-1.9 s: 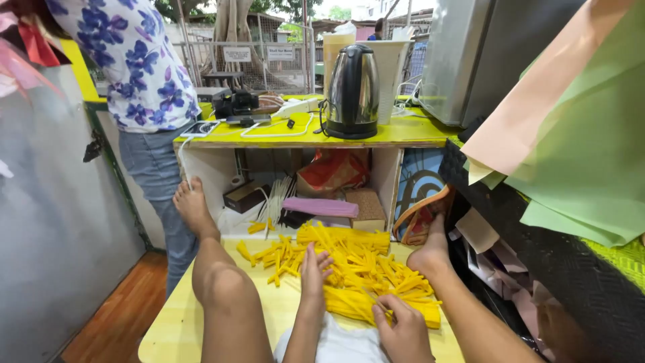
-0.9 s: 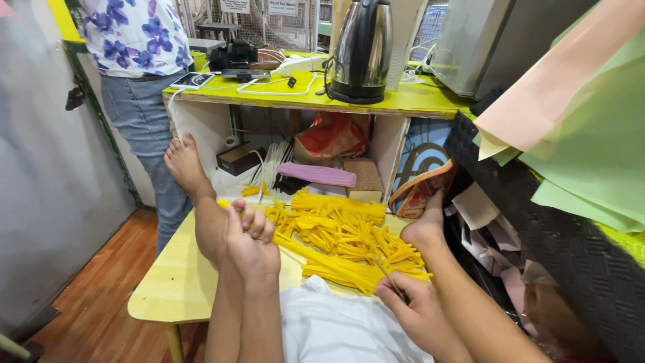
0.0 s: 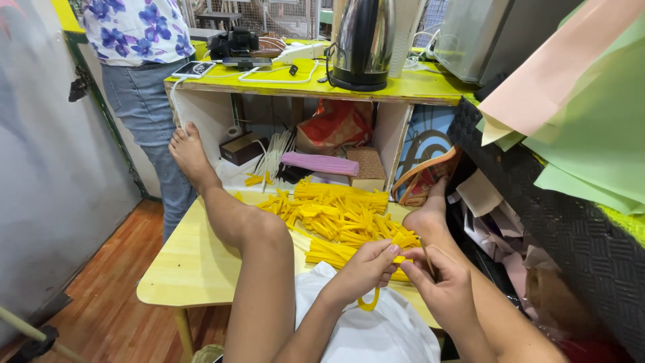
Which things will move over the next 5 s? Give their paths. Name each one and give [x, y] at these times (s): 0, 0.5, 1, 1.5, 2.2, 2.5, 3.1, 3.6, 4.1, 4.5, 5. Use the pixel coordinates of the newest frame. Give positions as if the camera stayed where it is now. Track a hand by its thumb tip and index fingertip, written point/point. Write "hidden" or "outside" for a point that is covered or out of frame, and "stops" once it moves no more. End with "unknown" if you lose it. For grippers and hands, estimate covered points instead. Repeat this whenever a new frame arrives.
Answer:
thin wooden stick with green end: [433, 274] [443, 265] [436, 257] [418, 257] [391, 258] [379, 258] [416, 257] [414, 267] [412, 276] hidden hidden
bunch of bent yellow pipe cleaners: [383, 277] [394, 277] [374, 265] [343, 251] [322, 237] [337, 243] [392, 254] [402, 261] [386, 261] [353, 249] [345, 245]
left hand: [399, 248]/[389, 262] [407, 257]/[396, 282] [377, 235]/[387, 247] [335, 222]/[344, 230] [294, 211]/[308, 218] [313, 216]/[321, 221] [390, 249]/[397, 265] [403, 258]/[396, 282] [396, 260]/[376, 273] [355, 229]/[358, 227] [351, 233]/[352, 227]
right hand: [402, 264]/[405, 260] [419, 257]/[419, 253] [441, 170]/[405, 182] [367, 272]/[365, 285] [377, 257]/[373, 266] [367, 258]/[366, 258] [403, 244]/[401, 247] [406, 254]/[399, 248] [411, 246]/[396, 246] [374, 259]/[370, 267] [371, 243]/[368, 257]

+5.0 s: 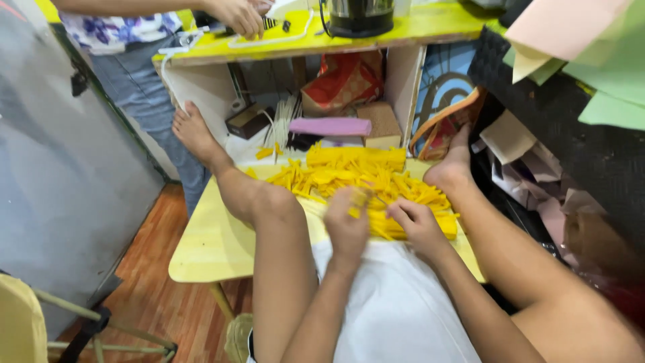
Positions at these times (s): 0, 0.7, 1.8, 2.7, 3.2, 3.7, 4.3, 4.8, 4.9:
thin wooden stick with green end: hidden [442, 200] hidden hidden [427, 221] [410, 226] [405, 224] [462, 212] [476, 205]
bunch of bent yellow pipe cleaners: [361, 210] [321, 194] [388, 219] [394, 223] [365, 199] [370, 210] [360, 211] [373, 208] [379, 208]
left hand: [366, 197]/[367, 190] [321, 185]/[324, 180] [383, 221]/[387, 212] [399, 214]/[383, 228] [353, 195]/[355, 204] [368, 205]/[371, 199] [363, 209]/[366, 201] [338, 192]/[347, 200] [349, 194]/[359, 201]
right hand: [390, 204]/[388, 218] [424, 190]/[423, 190] [395, 218]/[397, 222] [403, 213]/[402, 208] [406, 220]/[401, 217] [392, 225]/[392, 211] [396, 224]/[389, 212] [433, 207]/[430, 204] [450, 194]/[449, 186]

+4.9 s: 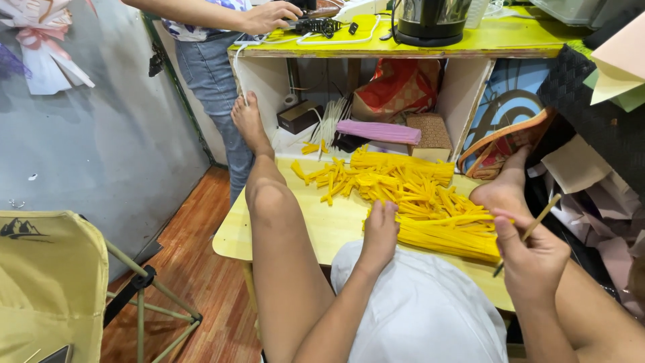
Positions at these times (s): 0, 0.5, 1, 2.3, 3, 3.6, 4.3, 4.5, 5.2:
thin wooden stick with green end: [526, 235] [507, 234] [507, 233] hidden [462, 242] [462, 249] [461, 258] [461, 261] [458, 267]
bunch of bent yellow pipe cleaners: [418, 222] [452, 237] [456, 240] [448, 235] [437, 239] [446, 236] [441, 238] [444, 239] [435, 242]
left hand: [389, 203]/[397, 212] [440, 238]/[424, 244] [442, 241]/[428, 247] [436, 235]/[435, 247] [431, 240]/[430, 241] [448, 240]/[442, 239] [438, 239]/[439, 236] [437, 240]/[442, 246] [433, 253]/[427, 258]
right hand: [498, 219]/[498, 211] [478, 220]/[480, 214] [478, 226]/[479, 218] [457, 235]/[451, 232] [440, 237]/[448, 246] [452, 241]/[449, 243] [444, 243]/[439, 238] [443, 244]/[443, 240] [529, 133]/[470, 149]

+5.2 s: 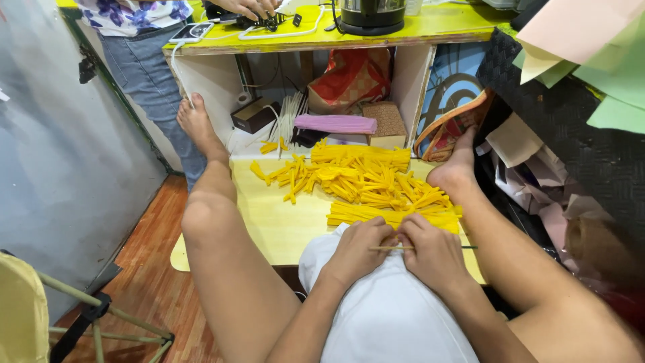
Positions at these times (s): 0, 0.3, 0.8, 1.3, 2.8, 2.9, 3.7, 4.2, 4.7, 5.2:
thin wooden stick with green end: [418, 248] [423, 236] [426, 222] [432, 234] [406, 209] [403, 208] [384, 204] [397, 246] [346, 224] [406, 271]
bunch of bent yellow pipe cleaners: [395, 227] [390, 203] [399, 216] [387, 229] [408, 211] [416, 211] [403, 201] [420, 239] [368, 219] [411, 269]
left hand: [395, 238]/[389, 243] [377, 213]/[378, 215] [395, 221]/[394, 219] [371, 207]/[375, 211] [396, 219]/[404, 217] [403, 221]/[411, 215] [381, 204]/[389, 205] [413, 246]/[408, 251] [363, 201]/[362, 203] [408, 270]/[409, 273]
right hand: [468, 112]/[419, 132] [471, 109]/[421, 133] [468, 120]/[424, 138] [469, 114]/[422, 146] [446, 192]/[435, 201] [449, 192]/[442, 203] [454, 190]/[451, 192] [435, 202]/[441, 203] [400, 231]/[404, 234] [432, 222]/[440, 223]

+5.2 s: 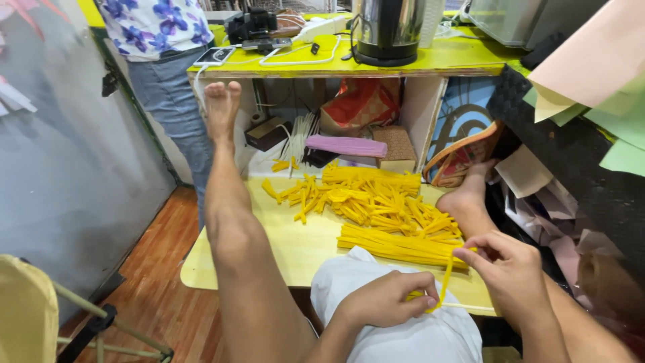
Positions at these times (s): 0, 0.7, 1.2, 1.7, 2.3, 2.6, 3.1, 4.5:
thin wooden stick with green end: [428, 302] [430, 299] [381, 242] [395, 283] [401, 286] [413, 277] [414, 290] [418, 258]
bunch of bent yellow pipe cleaners: [433, 300] [435, 296] [395, 234] [418, 285] [419, 286] [428, 275] [421, 290] [422, 256]
left hand: [431, 301]/[431, 304] [437, 296]/[437, 297] [391, 234]/[389, 238] [413, 291]/[417, 292] [428, 293]/[434, 289] [432, 280]/[430, 283] [423, 296]/[436, 290] [418, 260]/[428, 272]
right hand: [456, 253]/[464, 254] [466, 255]/[477, 261] [429, 283]/[438, 281] [446, 255]/[450, 259] [447, 282]/[459, 287] [443, 267]/[445, 273] [440, 277]/[446, 283] [502, 158]/[461, 152]

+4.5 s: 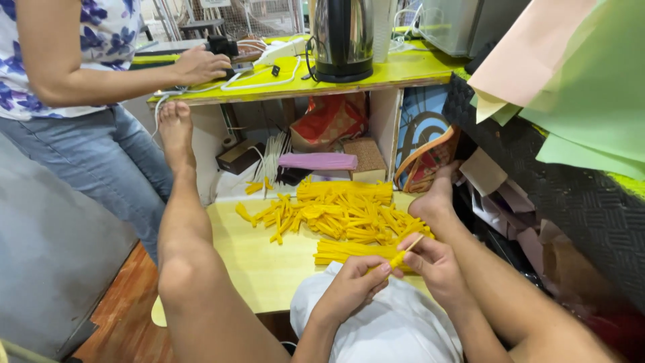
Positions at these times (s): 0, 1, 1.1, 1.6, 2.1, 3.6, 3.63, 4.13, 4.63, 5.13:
thin wooden stick with green end: [393, 262] [413, 284] [412, 281] [374, 241] [367, 242] [355, 241] [355, 238] [363, 254] [376, 252] hidden
bunch of bent yellow pipe cleaners: [396, 260] [410, 285] [411, 282] [370, 239] [367, 244] [357, 237] [357, 234] [366, 234] [411, 235] [363, 240]
left hand: [390, 264]/[402, 275] [407, 277]/[401, 299] [408, 274]/[395, 298] [359, 234]/[370, 235] [366, 244]/[370, 241] [355, 236]/[357, 230] [352, 235]/[355, 229] [360, 234]/[357, 230] [406, 243]/[410, 235] [354, 248]/[361, 240]
right hand: [458, 158]/[423, 157] [459, 157]/[425, 162] [457, 158]/[430, 166] [459, 157]/[422, 163] [462, 155]/[425, 159] [459, 158]/[424, 158] [459, 157]/[423, 159] [458, 159]/[420, 161] [448, 227]/[452, 220] [455, 157]/[421, 160]

